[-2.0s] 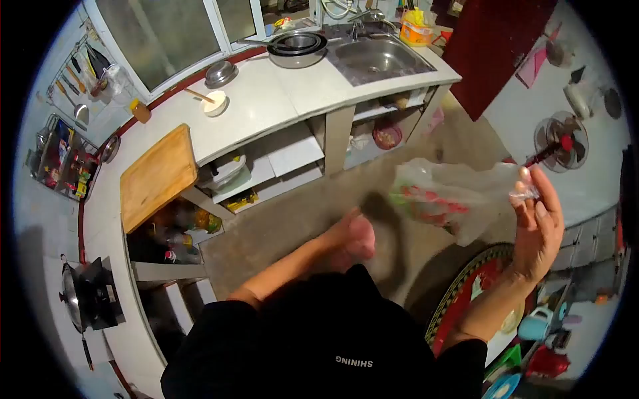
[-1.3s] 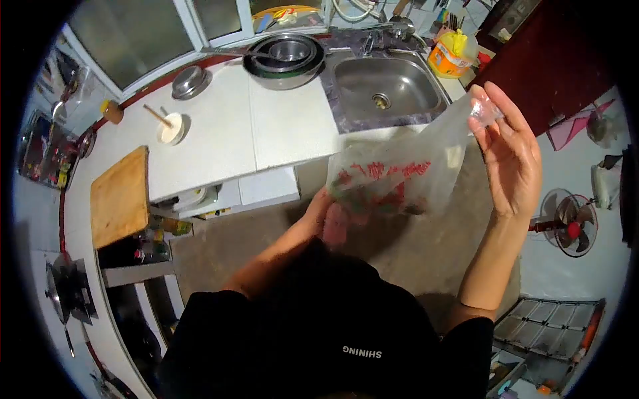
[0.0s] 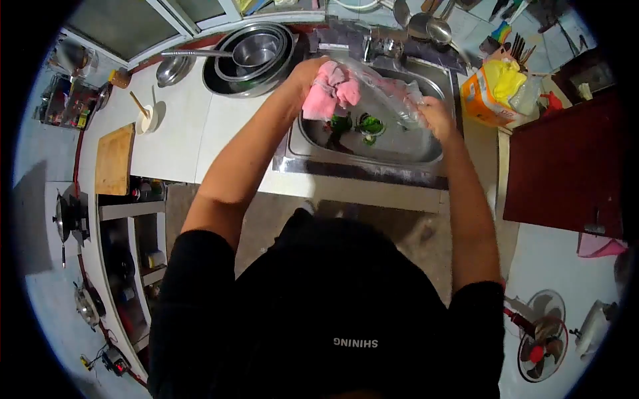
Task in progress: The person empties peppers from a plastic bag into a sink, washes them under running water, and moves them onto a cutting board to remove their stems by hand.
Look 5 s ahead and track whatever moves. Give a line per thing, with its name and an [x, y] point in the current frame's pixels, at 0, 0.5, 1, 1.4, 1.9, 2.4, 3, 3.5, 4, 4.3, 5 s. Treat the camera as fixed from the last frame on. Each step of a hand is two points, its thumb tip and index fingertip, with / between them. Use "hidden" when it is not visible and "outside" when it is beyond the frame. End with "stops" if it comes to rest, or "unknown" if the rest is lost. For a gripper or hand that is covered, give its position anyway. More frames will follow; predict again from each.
clear plastic bag with red print: [384, 92] [389, 69] [378, 96] [430, 112] [526, 197] [477, 200] [471, 184] [491, 190] hidden hidden hidden
pink cloth: [330, 91] [318, 62] [333, 102] [384, 179] [464, 188] [488, 190] [493, 191] [497, 192] [479, 213] [401, 257] [291, 197]
left hand: [340, 69]/[347, 77] [323, 38]/[331, 46] [338, 70]/[339, 69] [403, 167]/[411, 154] [484, 163]/[481, 165] [503, 167]/[497, 168] [506, 165]/[501, 168] [508, 164]/[512, 167] [486, 194]/[491, 194] [389, 251]/[399, 243] [263, 182]/[274, 175]
right hand: [418, 102]/[417, 102] [420, 65]/[419, 66] [397, 109]/[399, 102] [424, 149]/[425, 144] [521, 205]/[514, 203] [474, 211]/[476, 205] [475, 196]/[475, 194] [505, 202]/[501, 199] [512, 209]/[508, 203] [436, 220]/[434, 218] [391, 118]/[393, 123]

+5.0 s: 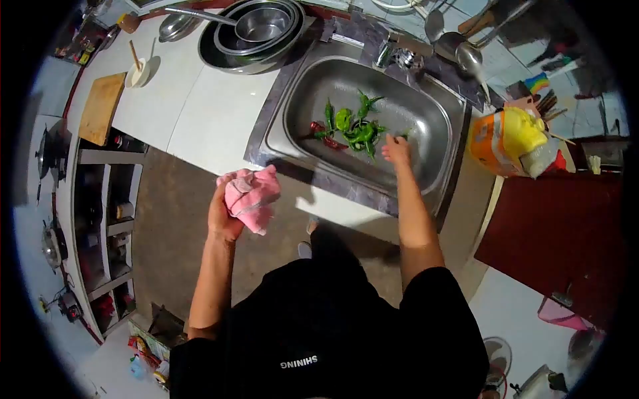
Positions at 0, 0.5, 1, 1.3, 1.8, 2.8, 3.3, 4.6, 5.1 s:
pink cloth: [252, 198] [224, 138] [230, 140] stops
bunch of green peppers: [357, 127] [357, 122] [383, 129] [377, 122] [372, 115] [364, 114] [371, 107] [384, 139] [376, 117]
left hand: [222, 179]/[236, 173] [220, 119]/[215, 117] [368, 123]/[383, 106] [360, 109]/[363, 106] [352, 106]/[353, 108] [353, 94]/[355, 96] [382, 111]/[379, 112] [363, 103]/[363, 96] [377, 91]/[363, 92]
right hand: [386, 135]/[385, 141] [372, 124]/[374, 120] [382, 132]/[377, 116] [404, 80]/[404, 79] [413, 63]/[405, 70] [395, 131]/[403, 127] [393, 88]/[388, 86] [405, 128]/[398, 127] [394, 105]/[389, 102]

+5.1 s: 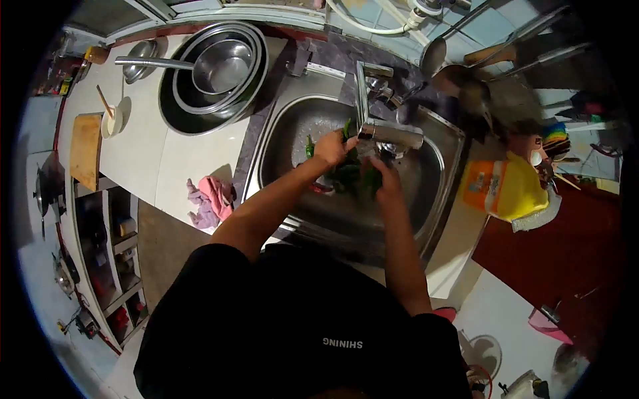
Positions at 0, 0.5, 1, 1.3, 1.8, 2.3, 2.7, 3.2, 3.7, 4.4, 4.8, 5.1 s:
bunch of green peppers: [357, 174] [366, 156] [359, 154] [344, 155] [321, 164] [339, 154] [353, 146] [316, 134] [289, 155] [371, 145] [344, 139] [332, 171]
left hand: [358, 143]/[344, 140] [358, 149]/[350, 137] [372, 161]/[365, 141] [351, 160]/[349, 149] [323, 161]/[325, 155] [333, 165]/[337, 155] [360, 167]/[358, 150] [314, 146]/[320, 137] [281, 154]/[291, 150] [373, 144]/[374, 141] [337, 147]/[340, 141] [314, 192]/[311, 168]
right hand: [377, 162]/[373, 155] [374, 146]/[375, 140] [372, 135]/[369, 129] [369, 143]/[363, 139] [350, 183]/[355, 176] [363, 142]/[357, 132] [373, 139]/[367, 131] [362, 136]/[358, 131] [319, 159]/[333, 151] [390, 142]/[395, 136] [362, 142]/[361, 135] [350, 182]/[354, 172]

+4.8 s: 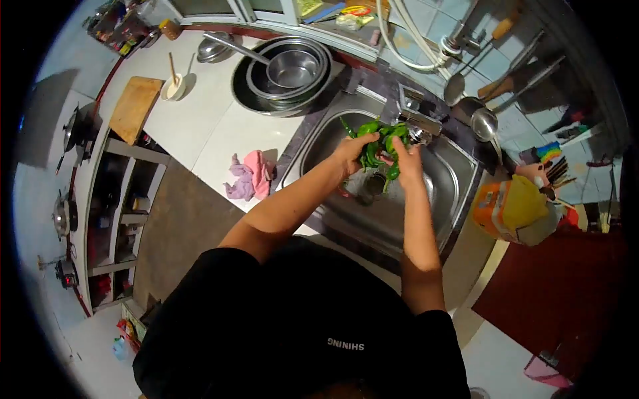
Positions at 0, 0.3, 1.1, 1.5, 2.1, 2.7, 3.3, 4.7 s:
bunch of green peppers: [380, 145] [361, 181] [347, 160] [307, 87] [296, 70] stops
red chili peppers: [334, 178] [334, 178] [334, 178] [334, 178] [334, 178] [334, 178] [381, 155] [402, 170]
pair of long green peppers: hidden hidden hidden [346, 165] [346, 165] [353, 167] [362, 169] [396, 152]
small green pepper: hidden hidden hidden [335, 190] hidden hidden [395, 142] hidden
left hand: [379, 135]/[381, 135] [346, 188]/[347, 168] [330, 167]/[336, 159] [287, 78]/[290, 74] [324, 121]/[329, 117] [337, 177]/[338, 173] [359, 177]/[359, 167] [396, 161]/[394, 160]
right hand: [397, 136]/[396, 135] [378, 184]/[382, 178] [369, 191]/[367, 185] [320, 96]/[318, 100] [340, 160]/[341, 165] [370, 203]/[376, 196] [392, 154]/[391, 154] [411, 151]/[410, 148]

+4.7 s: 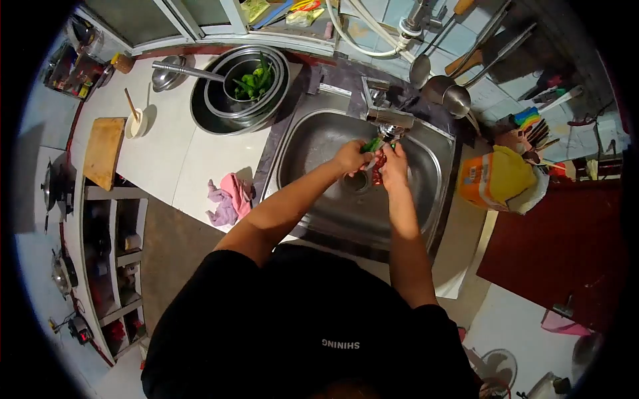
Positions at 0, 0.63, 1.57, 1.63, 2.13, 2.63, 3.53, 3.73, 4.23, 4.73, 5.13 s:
red chili peppers: [379, 168] [401, 141] [395, 232] [406, 232] [386, 235] [332, 221] [194, 183] [170, 177] [123, 158] [127, 136] [131, 113]
pair of long green peppers: [370, 147] [363, 155] [322, 162] [326, 150] [328, 183] [259, 170] [157, 153] [116, 173] [97, 196] [97, 188] [99, 189]
small green pepper: hidden [394, 100] [376, 229] [382, 231] [364, 230] [293, 215] [140, 174] [114, 161] [89, 146] [96, 124] [99, 104]
white bowl with chopsticks: [136, 123] [136, 123] [136, 123] [136, 123] [136, 123] [136, 123] [136, 123] [136, 123] [136, 123] [134, 110] [134, 91]
left hand: [371, 157]/[369, 157] [371, 149]/[373, 152] [311, 172]/[311, 168] [315, 163]/[314, 160] [315, 184]/[317, 181] [286, 161]/[294, 150] [154, 159]/[159, 155] [114, 170]/[116, 169] [94, 190]/[96, 192] [97, 180]/[97, 182] [99, 180]/[98, 184]
right hand: [385, 143]/[384, 140] [399, 106]/[395, 99] [392, 200]/[386, 196] [395, 203]/[387, 196] [383, 205]/[385, 195] [334, 178]/[328, 168] [215, 146]/[216, 134] [179, 152]/[182, 150] [127, 139]/[130, 141] [132, 119]/[132, 121] [133, 99]/[133, 103]

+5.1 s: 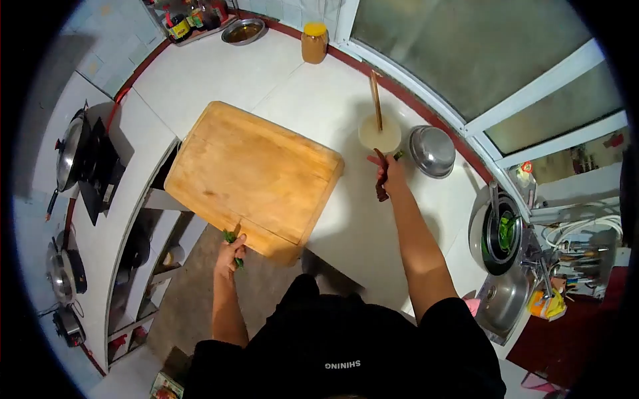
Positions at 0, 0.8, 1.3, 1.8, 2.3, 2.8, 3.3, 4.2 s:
red chili peppers: [381, 178] [457, 265] [517, 308] [430, 287] [401, 262] [401, 262] [422, 290] [467, 353]
pair of long green peppers: [234, 245] [350, 313] [442, 303] [387, 257] [378, 238] [367, 238] stops
small green pepper: [397, 156] [459, 243] [527, 300] [452, 278] [433, 262] [423, 268] hidden hidden
wooden cutting board: [255, 180] [364, 252] [371, 253] stops
left hand: [244, 236]/[238, 240] [368, 315]/[363, 317] [456, 323]/[457, 322] [408, 258]/[407, 259] [374, 240]/[375, 227] [404, 270]/[412, 265] [446, 300]/[446, 291] [480, 363]/[477, 365]
right hand: [386, 154]/[378, 156] [453, 241]/[452, 242] [527, 294]/[525, 289] [443, 269]/[439, 269] [426, 258]/[422, 256] [417, 268]/[417, 260] [443, 307]/[449, 290] [476, 371]/[481, 363]

